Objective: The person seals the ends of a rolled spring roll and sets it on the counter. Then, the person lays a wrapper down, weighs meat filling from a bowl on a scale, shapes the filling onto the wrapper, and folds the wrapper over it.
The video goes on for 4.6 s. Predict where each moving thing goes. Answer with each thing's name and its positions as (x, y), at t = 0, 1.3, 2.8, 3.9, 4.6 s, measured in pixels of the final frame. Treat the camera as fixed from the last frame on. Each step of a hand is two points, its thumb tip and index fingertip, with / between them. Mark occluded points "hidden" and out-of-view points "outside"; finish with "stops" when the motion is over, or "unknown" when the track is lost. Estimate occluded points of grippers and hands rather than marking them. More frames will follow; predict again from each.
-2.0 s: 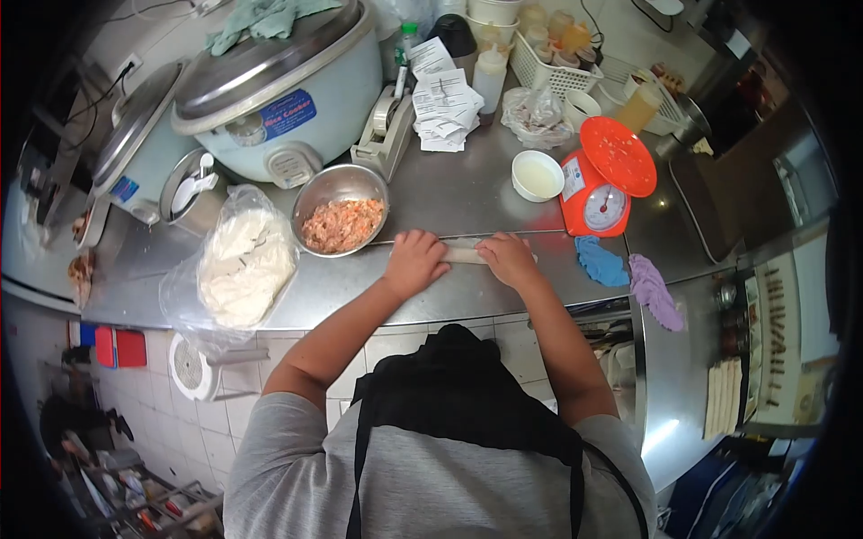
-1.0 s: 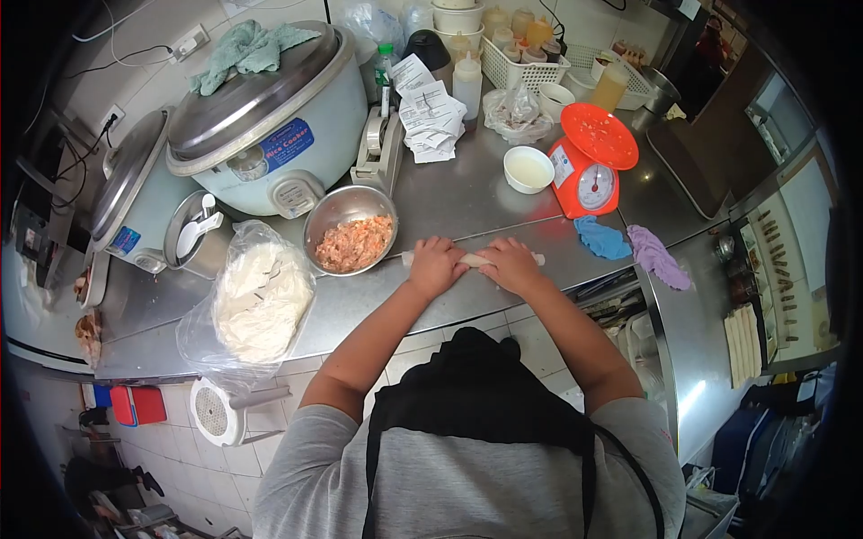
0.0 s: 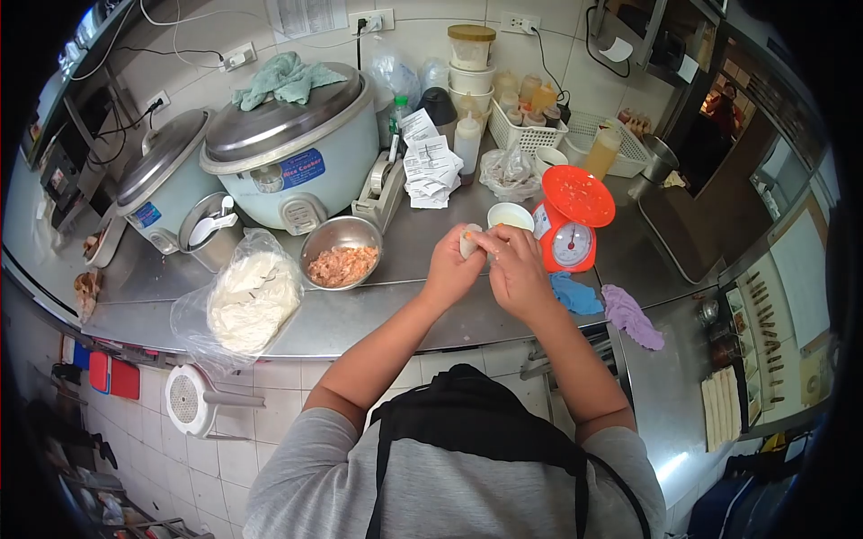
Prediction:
rolled spring roll: (468, 245) (449, 265) (460, 294) (483, 273) (481, 273)
left hand: (484, 246)/(482, 242) (462, 270)/(465, 254) (475, 242)/(479, 248) (516, 259)/(515, 253) (503, 286)/(508, 278)
right hand: (497, 262)/(478, 235) (456, 258)/(451, 250) (463, 314)/(458, 279) (523, 250)/(525, 218) (504, 269)/(499, 258)

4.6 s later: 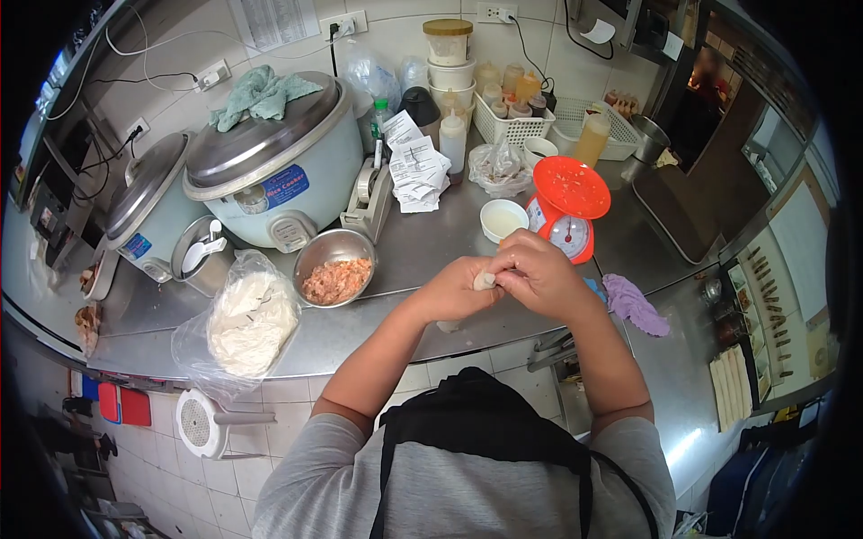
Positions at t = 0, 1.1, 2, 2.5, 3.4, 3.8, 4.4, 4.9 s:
rolled spring roll: (477, 284) (464, 267) (453, 276) (443, 286) (720, 388) stops
left hand: (501, 295)/(506, 286) (490, 266)/(494, 263) (483, 272)/(489, 275) (425, 219)/(449, 238) (657, 293)/(658, 307) (636, 298)/(633, 303) (338, 301)/(336, 306) (314, 301)/(306, 298)
right hand: (500, 279)/(494, 268) (467, 299)/(472, 259) (464, 318)/(465, 262) (434, 322)/(435, 294) (717, 397)/(722, 387) (716, 397)/(723, 391) (607, 320)/(607, 306) (348, 289)/(352, 262)

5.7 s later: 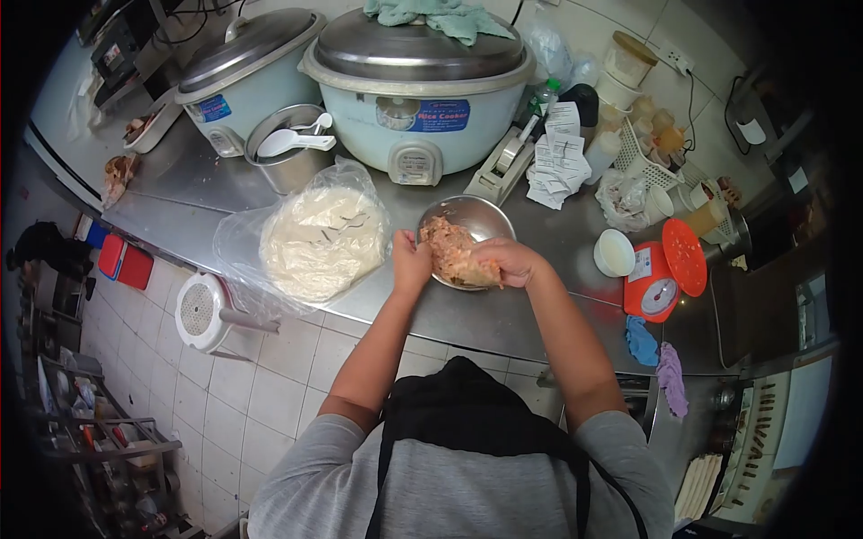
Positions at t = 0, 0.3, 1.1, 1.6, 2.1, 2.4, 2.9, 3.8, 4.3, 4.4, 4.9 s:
steel bowl of meat filling: (465, 241) (458, 236) (446, 233) stops
portion of meat filling: (475, 268) (580, 234) (683, 262) stops
left hand: (420, 244)/(413, 241) (414, 247)/(407, 247) (432, 308)/(428, 302) (443, 320)/(433, 313) (327, 332)/(323, 328) (227, 305)/(221, 306) (271, 261)/(265, 251) (274, 247)/(258, 243) (277, 255)/(257, 243) (278, 251)/(251, 241) (212, 235)/(217, 235)
right hand: (474, 255)/(463, 258) (592, 216)/(577, 218) (699, 264)/(702, 261) (707, 262)/(708, 270) (722, 267)/(715, 270) (723, 283)/(716, 284) (691, 286)/(687, 280) (673, 309)/(671, 306) (654, 302)/(652, 298) (654, 299)/(651, 296) (648, 294)/(647, 291)

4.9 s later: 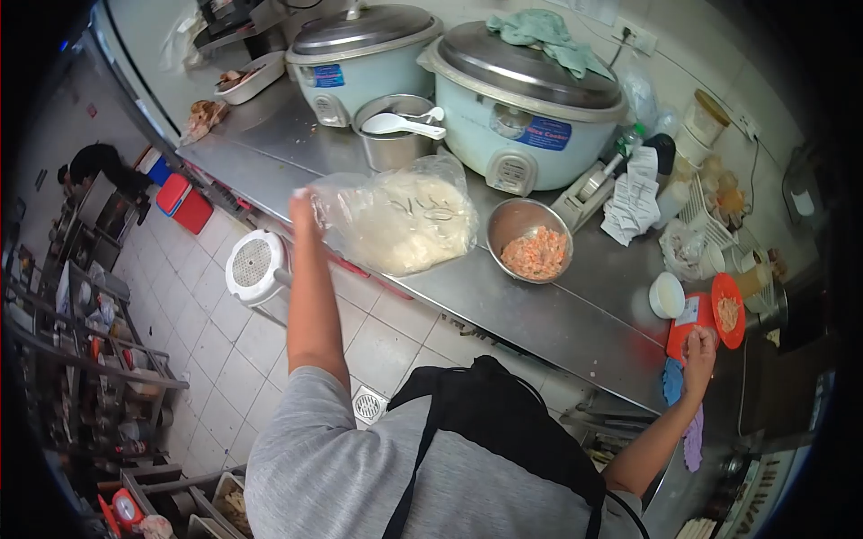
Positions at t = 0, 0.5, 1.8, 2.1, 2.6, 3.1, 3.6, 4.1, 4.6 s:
round spring roll wrapper: (344, 216) (419, 165) (595, 337) (573, 337) (595, 330) stops
left hand: (307, 187)/(311, 189) (477, 129)/(483, 126) (565, 339)/(574, 338) (537, 337)/(547, 335) (578, 387)/(590, 379) (562, 351)/(574, 334) stops
right hand: (693, 331)/(692, 329) (630, 308)/(645, 273) (625, 380)/(621, 371) (630, 333)/(636, 322) (640, 291)/(639, 280) (751, 296)/(756, 294) (715, 301)/(724, 292) (715, 298)/(719, 297) (737, 308)/(734, 303)

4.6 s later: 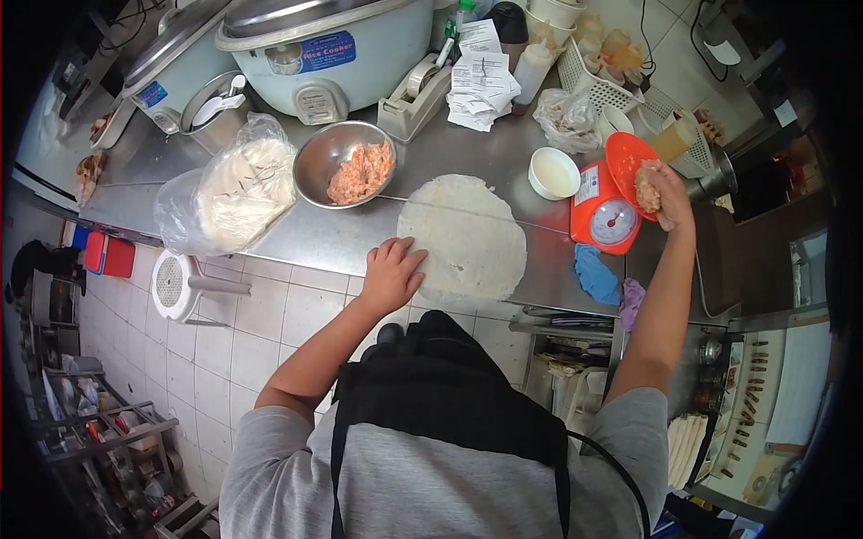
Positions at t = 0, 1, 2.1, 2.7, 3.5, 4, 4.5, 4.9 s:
portion of meat filling: (647, 190) (459, 238) (464, 239) (464, 238) (482, 242) (490, 247) stops
left hand: (419, 277)/(424, 253) (443, 252)/(454, 212) (455, 248)/(464, 223) (453, 248)/(463, 222) (473, 248)/(480, 231) (481, 249)/(491, 233) (489, 249)/(499, 233) (487, 253)/(496, 234)
right hand: (646, 170)/(642, 165) (458, 250)/(469, 214) (470, 251)/(476, 234) (466, 255)/(474, 231) (488, 255)/(496, 238) (482, 255)/(494, 241) (497, 254)/(505, 243) (497, 254)/(506, 237)

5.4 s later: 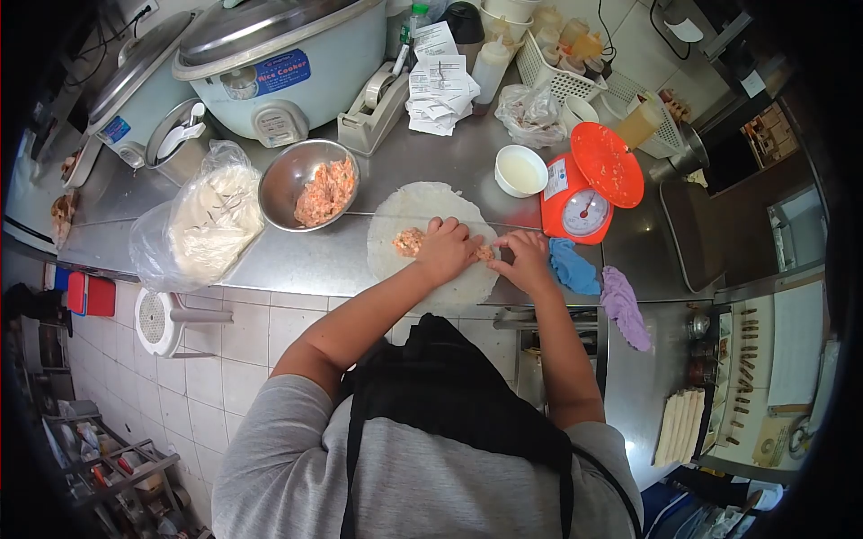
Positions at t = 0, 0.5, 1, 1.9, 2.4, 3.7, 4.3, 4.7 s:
portion of meat filling: (469, 251) (471, 250) (434, 246) (413, 245) (405, 243) (401, 243) (414, 244) (415, 244)
left hand: (474, 260)/(480, 241) (468, 258)/(471, 247) (421, 258)/(427, 231) (401, 256)/(406, 228) (392, 257)/(397, 232) stops
right hand: (489, 261)/(497, 245) (484, 257)/(487, 248) (442, 260)/(446, 235) (411, 260)/(413, 235) (404, 248)/(409, 229) (409, 256)/(409, 237) (429, 259)/(428, 239) (443, 263)/(441, 237)

